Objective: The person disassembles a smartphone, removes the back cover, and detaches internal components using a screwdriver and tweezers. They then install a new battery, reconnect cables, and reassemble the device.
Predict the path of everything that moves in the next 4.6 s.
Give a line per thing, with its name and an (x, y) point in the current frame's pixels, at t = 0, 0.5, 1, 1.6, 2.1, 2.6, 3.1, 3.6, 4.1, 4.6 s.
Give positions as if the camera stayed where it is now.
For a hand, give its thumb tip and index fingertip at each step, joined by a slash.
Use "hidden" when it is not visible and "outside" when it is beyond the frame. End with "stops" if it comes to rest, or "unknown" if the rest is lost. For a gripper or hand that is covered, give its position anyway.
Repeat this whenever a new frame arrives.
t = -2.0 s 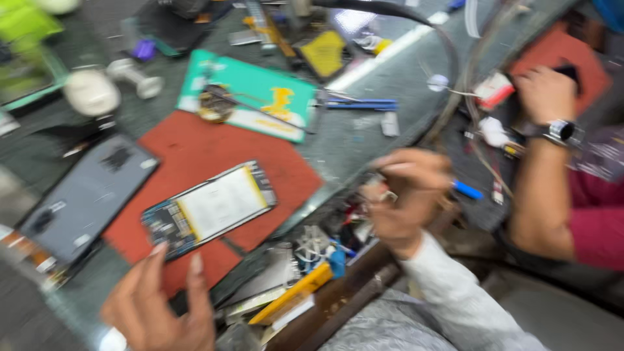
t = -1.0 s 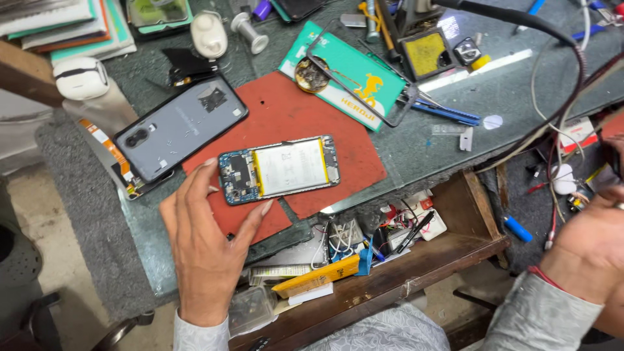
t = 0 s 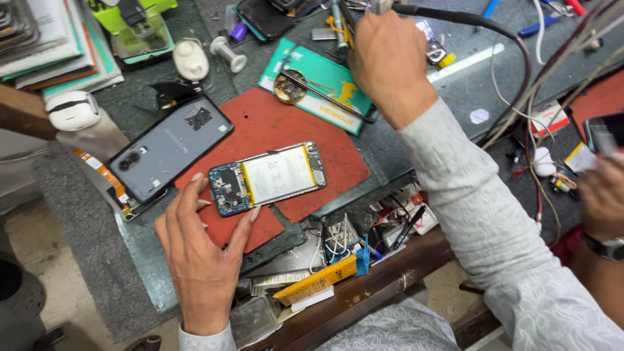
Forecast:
opened smartphone with exposed battery and blue circuit board: (267, 178) (267, 178) (267, 178) (267, 178) (267, 178) (267, 178) (267, 178) (267, 178) (265, 184) (256, 186)
silver precision screwdriver with red cap: hidden (528, 98) (528, 98) (528, 98) (528, 98) (528, 98) (463, 127) (357, 176) (220, 169) (165, 172)
left hand: (255, 215)/(199, 178) (258, 220)/(207, 179) (254, 219)/(207, 181) (254, 221)/(212, 183) (259, 218)/(213, 181) (260, 218)/(215, 181) (259, 216)/(215, 181) (249, 220)/(202, 188) (247, 222)/(192, 187) (240, 223)/(184, 189)
right hand: (358, 54)/(372, 48) (536, 123)/(525, 106) (516, 90)/(486, 82) (566, 108)/(542, 97) (577, 114)/(570, 105) (526, 125)/(538, 121) (569, 126)/(581, 119) (391, 162)/(398, 152) (268, 157)/(254, 124) (202, 170)/(168, 141)

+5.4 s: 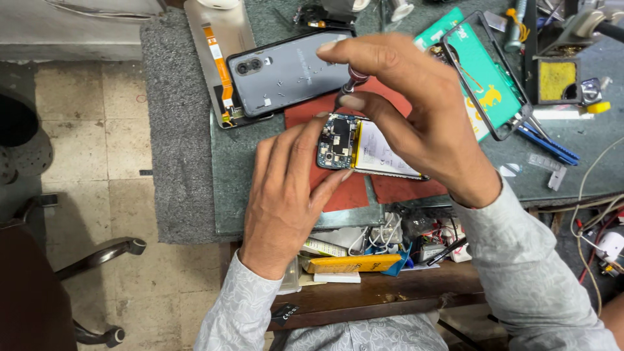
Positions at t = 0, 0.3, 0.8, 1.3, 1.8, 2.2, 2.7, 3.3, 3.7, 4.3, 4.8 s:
silver precision screwdriver with red cap: (349, 88) (341, 89) (346, 99) (346, 98) (350, 97) (382, 86) (416, 95) (467, 96) (504, 127) (436, 122) (489, 178)
left hand: (347, 177)/(319, 117) (348, 176)/(318, 116) (348, 175)/(318, 117) (348, 174)/(317, 116) (348, 174)/(318, 116) (340, 167)/(313, 118) (336, 133)/(330, 125) (317, 97)/(325, 72) (331, 187)/(323, 158) (355, 226)/(354, 195) (357, 215)/(324, 166)
right hand: (352, 99)/(342, 58) (357, 99)/(330, 52) (354, 97)/(330, 62) (342, 103)/(332, 69) (360, 95)/(340, 53) (378, 96)/(396, 34) (408, 103)/(454, 40) (457, 93)/(503, 55) (449, 132)/(468, 75) (399, 182)/(425, 116) (422, 182)/(423, 175)

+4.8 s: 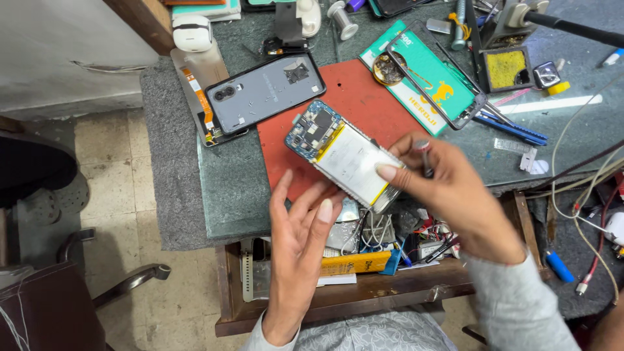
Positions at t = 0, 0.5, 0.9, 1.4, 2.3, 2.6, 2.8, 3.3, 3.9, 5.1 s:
opened smartphone with exposed battery and blue circuit board: (346, 156) (311, 159) (312, 152) (318, 158) (315, 159) (330, 170) (338, 176) (342, 176) stops
silver precision screwdriver with red cap: (425, 160) (393, 121) (357, 88) (322, 105) stops
long metal tweezers: (495, 111) (495, 111) (495, 111) (490, 113) (535, 142) (494, 120) (454, 87) (451, 115) (449, 125) (449, 123)
left hand: (325, 209)/(297, 172) (307, 151)/(296, 119) (308, 144)/(296, 113) (317, 151)/(312, 125) (317, 151)/(311, 126) (332, 163)/(325, 127) (340, 167)/(334, 132) (347, 167)/(340, 131) (347, 170)/(339, 137) (347, 171)/(339, 137)
right hand: (380, 175)/(383, 169) (394, 135)/(396, 87) (361, 102)/(360, 70) (484, 119)/(499, 100) (563, 163)/(567, 142) (464, 132)/(468, 101) (410, 110)/(418, 92) (407, 122)/(414, 118) (403, 126)/(414, 121) (407, 126)/(419, 116)

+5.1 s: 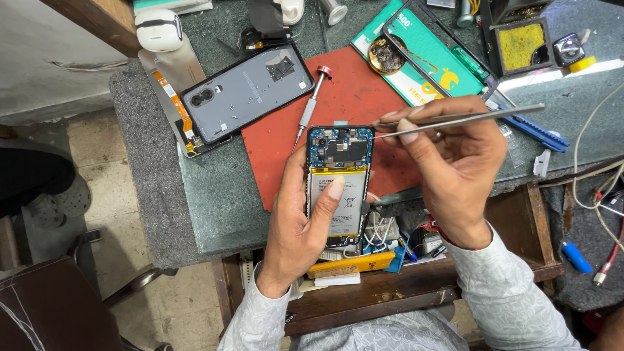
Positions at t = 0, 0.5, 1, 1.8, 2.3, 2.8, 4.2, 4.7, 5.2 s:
opened smartphone with exposed battery and blue circuit board: (338, 186) (335, 187) (340, 188) (343, 190) (347, 193) (345, 196) (346, 197) (348, 195) (338, 185)
long metal tweezers: (458, 119) (451, 141) (455, 120) (440, 107) (470, 142) (436, 165) (483, 129) (477, 133) (456, 163)
left hand: (339, 184)/(331, 144) (336, 184)/(328, 140) (339, 186)/(330, 140) (343, 187)/(341, 146) (346, 191)/(343, 148) (346, 193)/(345, 151) (346, 191)/(338, 143) (347, 191)/(344, 147) (336, 180)/(320, 136)
right hand: (408, 128)/(422, 117) (399, 137)/(411, 131) (405, 131)/(422, 125) (416, 128)/(417, 110) (413, 137)/(427, 125) (386, 153)/(391, 139) (422, 145)/(446, 129) (431, 152)/(447, 137) (410, 170)/(406, 164)

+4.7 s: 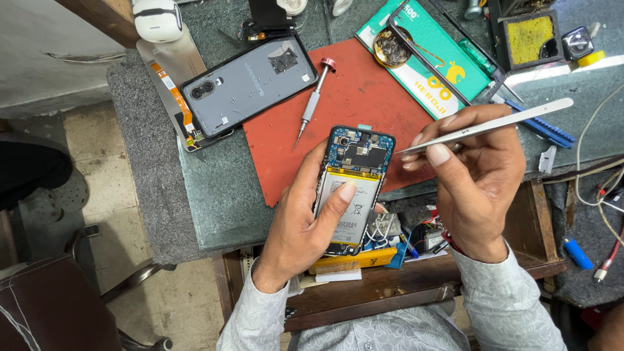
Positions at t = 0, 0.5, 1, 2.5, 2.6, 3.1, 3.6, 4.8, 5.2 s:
opened smartphone with exposed battery and blue circuit board: (351, 191) (341, 180) (344, 182) (344, 185) (345, 186) (349, 189) (345, 187) (336, 197) (340, 196)
long metal tweezers: (485, 128) (462, 159) (459, 133) (394, 219) (388, 221) (441, 151) (432, 181) (404, 219) (425, 215)
left hand: (350, 187)/(347, 142) (339, 176)/(322, 130) (344, 177)/(330, 133) (344, 180)/(330, 136) (344, 180)/(330, 136) (347, 184)/(336, 139) (343, 182)/(331, 138) (327, 171)/(339, 149) (331, 171)/(338, 145)
right hand: (436, 148)/(452, 132) (415, 166)/(411, 159) (418, 151)/(412, 142) (381, 202)/(364, 164) (381, 203)/(364, 168) (402, 165)/(396, 160) (385, 183)/(381, 175) (371, 206)/(371, 195) (385, 197)/(386, 188)

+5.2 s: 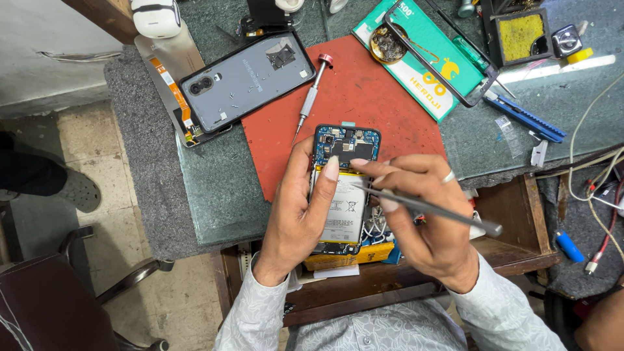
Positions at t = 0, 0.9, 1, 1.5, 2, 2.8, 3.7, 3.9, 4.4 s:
long metal tweezers: (427, 208) (446, 207) (451, 199) (453, 202) (478, 148) (456, 137) (444, 142) (455, 153) (428, 176)
right hand: (387, 190)/(388, 182) (399, 197)/(398, 186) (405, 193)/(401, 183) (405, 195)/(402, 186) (434, 151)/(434, 145) (417, 143)/(422, 130) (415, 155)/(417, 141) (427, 152)/(425, 131) (389, 154)/(402, 142)

